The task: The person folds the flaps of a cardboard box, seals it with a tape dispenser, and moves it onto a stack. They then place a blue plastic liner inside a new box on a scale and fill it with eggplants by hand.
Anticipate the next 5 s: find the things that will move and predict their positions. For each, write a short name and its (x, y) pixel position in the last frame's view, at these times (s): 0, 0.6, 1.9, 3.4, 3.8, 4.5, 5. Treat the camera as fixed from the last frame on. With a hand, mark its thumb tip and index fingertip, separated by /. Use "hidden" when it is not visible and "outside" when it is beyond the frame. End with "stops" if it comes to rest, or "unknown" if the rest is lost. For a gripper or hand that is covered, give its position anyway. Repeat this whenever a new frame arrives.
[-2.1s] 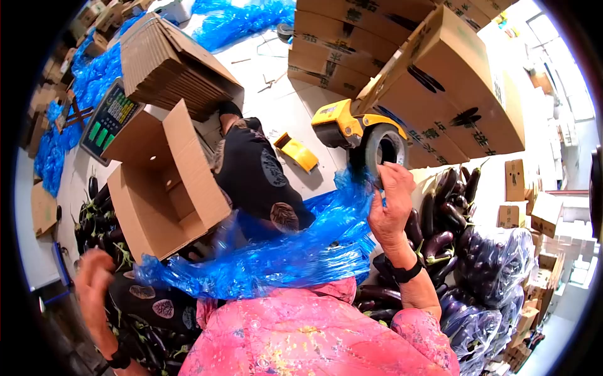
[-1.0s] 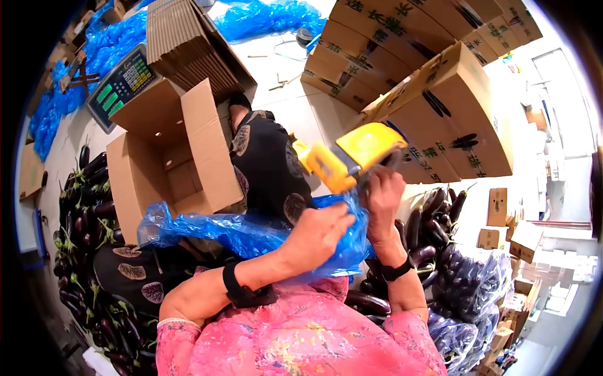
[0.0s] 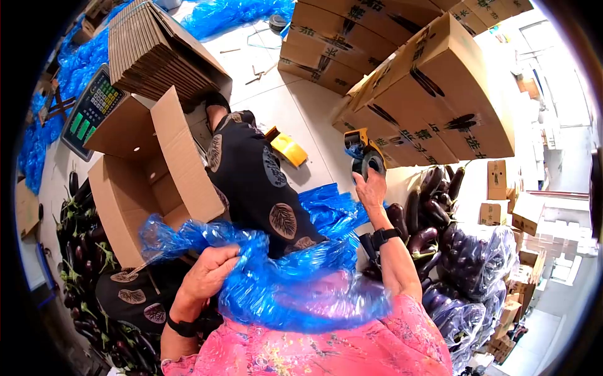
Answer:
yellow tape dispenser with tape roll: (365, 155) (350, 164) hidden hidden hidden hidden hidden
blue plastic liner bag: (273, 282) (272, 266) (128, 215) (113, 209) (163, 180) (148, 186) (159, 187)
left hand: (240, 261)/(243, 264) (234, 265)/(237, 270) (77, 214)/(82, 197) (88, 213)/(71, 180) (123, 204)/(123, 199) (78, 230)/(80, 224) (71, 235)/(71, 225)
right hand: (355, 172)/(364, 169) (341, 179)/(350, 174) (235, 71)/(232, 74) (178, 225)/(188, 218) (313, 150)/(318, 151) (361, 154)/(355, 150) (359, 247)/(359, 242)

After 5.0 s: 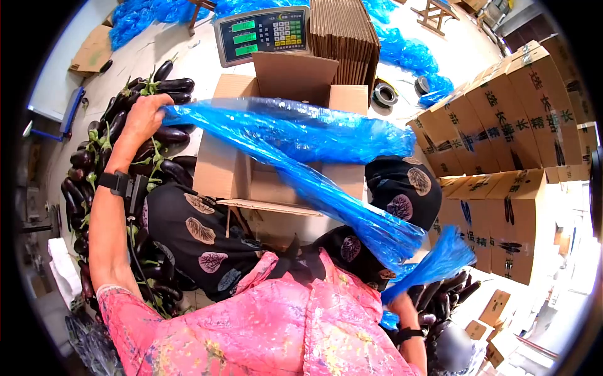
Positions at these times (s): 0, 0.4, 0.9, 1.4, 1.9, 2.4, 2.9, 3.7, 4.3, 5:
blue plastic liner bag: (297, 150) (269, 123) (230, 81) (267, 105) (295, 156) (291, 137) (277, 123) (273, 118) (296, 89) (293, 103)
left hand: (160, 110)/(169, 102) (145, 109)/(152, 98) (138, 86)/(150, 66) (208, 184)/(229, 174) (265, 244)/(281, 224) (268, 105)/(272, 106) (250, 90)/(251, 92) (182, 70)/(185, 70) (198, 63)/(200, 67) (173, 138)/(173, 137)
right hand: (389, 298)/(390, 294) (363, 204)/(367, 190) (275, 112)/(275, 105) (275, 153)/(276, 160) (303, 132)/(300, 126) (303, 159)/(300, 161) (312, 102)/(306, 100) (412, 90)/(409, 90) (398, 64)/(394, 71) (385, 58)/(376, 65)

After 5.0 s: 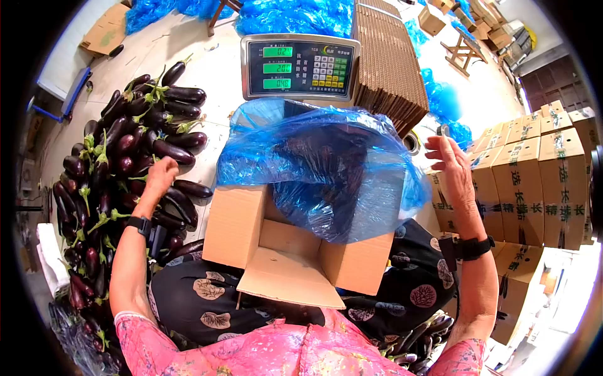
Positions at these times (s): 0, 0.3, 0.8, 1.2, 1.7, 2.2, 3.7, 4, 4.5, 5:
blue plastic liner bag: (325, 169) (326, 167) (320, 189) (298, 222) (321, 206) (318, 223) (312, 220) (321, 223) (321, 213) (298, 228)
open cardboard box: (301, 221) (301, 221) (301, 221) (301, 221) (301, 221) (313, 234) (307, 225) (314, 227) (286, 220) (289, 232)
left hand: (177, 170)/(177, 166) (251, 151)/(250, 122) (252, 228)/(258, 221) (188, 282)/(194, 273) (218, 234)/(220, 225) (232, 277)/(239, 269) (247, 157)/(243, 162) (259, 190)/(270, 193) (187, 245)/(190, 243) (198, 215)/(214, 207)
right hand: (439, 141)/(425, 142) (390, 150)/(396, 146) (370, 297)/(363, 296) (316, 350)/(311, 346) (366, 308)/(367, 303) (377, 213)/(394, 205) (348, 204)/(368, 198) (309, 237)/(306, 222) (289, 215)/(287, 219) (277, 297)/(274, 291)

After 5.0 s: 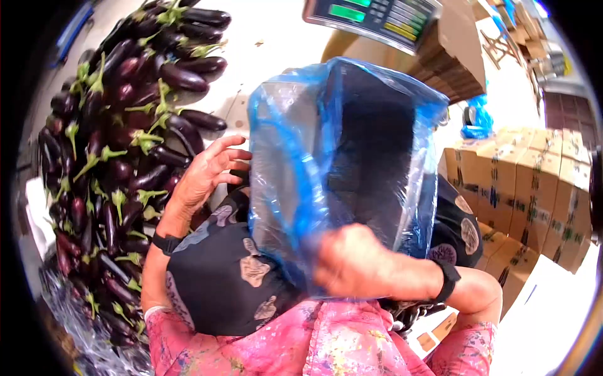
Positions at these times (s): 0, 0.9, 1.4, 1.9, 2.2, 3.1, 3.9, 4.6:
blue plastic liner bag: (339, 179) (339, 173) (341, 169) (339, 162) (341, 165) (344, 137) (345, 114) (345, 114)
open cardboard box: (349, 183) (344, 183) (339, 174) (342, 169) (343, 171) (342, 142) (347, 117) (347, 117)
dark purple eggplant: (134, 210) (134, 210) (134, 210) (134, 210) (134, 210) (134, 210) (133, 215) (241, 122)
left hand: (228, 151)/(243, 141) (258, 173)/(265, 164) (254, 180)/(247, 184) (254, 176)/(255, 176) (254, 174)/(252, 173) (266, 179)/(271, 170) (138, 215)/(133, 203) (92, 157)/(147, 126)
right hand: (325, 263)/(322, 254) (354, 178)/(355, 142) (338, 171)/(342, 166) (300, 151)/(297, 152) (344, 123)/(343, 121) (354, 145)/(357, 137) (348, 173)/(339, 169) (210, 192)/(226, 91)

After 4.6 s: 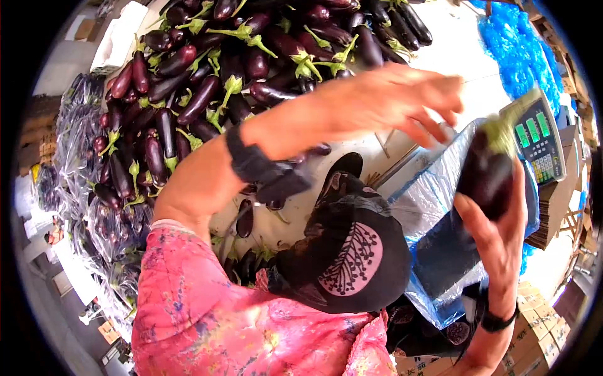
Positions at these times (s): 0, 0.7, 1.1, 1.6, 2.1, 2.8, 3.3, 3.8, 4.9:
large curved purple eggplant: (278, 199) (288, 175) (258, 134) (119, 78) (139, 72) (226, 67) stops
reddish purple eggplant: (122, 81) (122, 81) (122, 81) (122, 81) (122, 81) (124, 77) (128, 127) (208, 277) (225, 246)
slim reddish purple eggplant: (140, 72) (140, 72) (140, 72) (140, 72) (140, 72) (140, 72) (140, 72) (140, 72) (183, 197)
left hand: (458, 90)/(461, 114) (289, 197)/(271, 182) (259, 165)/(254, 142) (122, 82)/(123, 84) (137, 79)/(136, 80) (132, 87)/(117, 84) (108, 157)/(117, 131) (200, 263)/(202, 258) (169, 206)/(179, 187)
right hand: (462, 199)/(496, 151) (424, 207)/(418, 199) (420, 203)/(417, 196) (402, 180)/(400, 174) (391, 169)/(390, 163) (387, 161)/(388, 158) (404, 197)/(405, 192) (416, 221)/(418, 218) (393, 186)/(396, 186)

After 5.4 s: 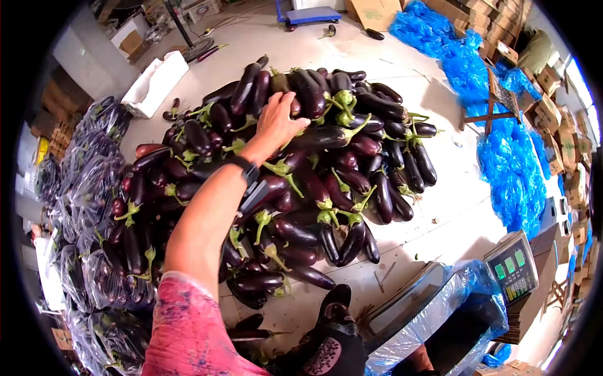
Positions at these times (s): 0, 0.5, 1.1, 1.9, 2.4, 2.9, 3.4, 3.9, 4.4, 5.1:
greenish brown eggplant: (282, 90) (256, 136) (255, 253) (203, 375) hidden hidden hidden hidden hidden hidden
dark purple eggplant: (258, 280) (258, 280) (258, 280) (258, 280) (264, 276) (264, 276) (460, 351) (431, 351) (413, 349) (415, 357)
glossy purple eggplant: (247, 296) (247, 296) (247, 296) (247, 296) (247, 296) (247, 296) (247, 296) (247, 296) (272, 291) (346, 277)
left hand: (302, 121)/(292, 92) (217, 152)/(232, 136) (209, 264)/(228, 247) outside/(201, 375) (258, 287)/(261, 268) (271, 301)/(268, 269) (427, 356)/(452, 332) (254, 299)/(254, 286) (272, 296)/(281, 290) (368, 301)/(375, 275)
right hand: (398, 326)/(399, 326) (401, 326)/(401, 327) (401, 335)/(401, 336) (409, 345)/(409, 347) (403, 335)/(402, 337) (428, 334)/(428, 334) (464, 358)/(463, 341) (414, 341)/(412, 338) (413, 344)/(417, 342) (431, 355)/(428, 348)

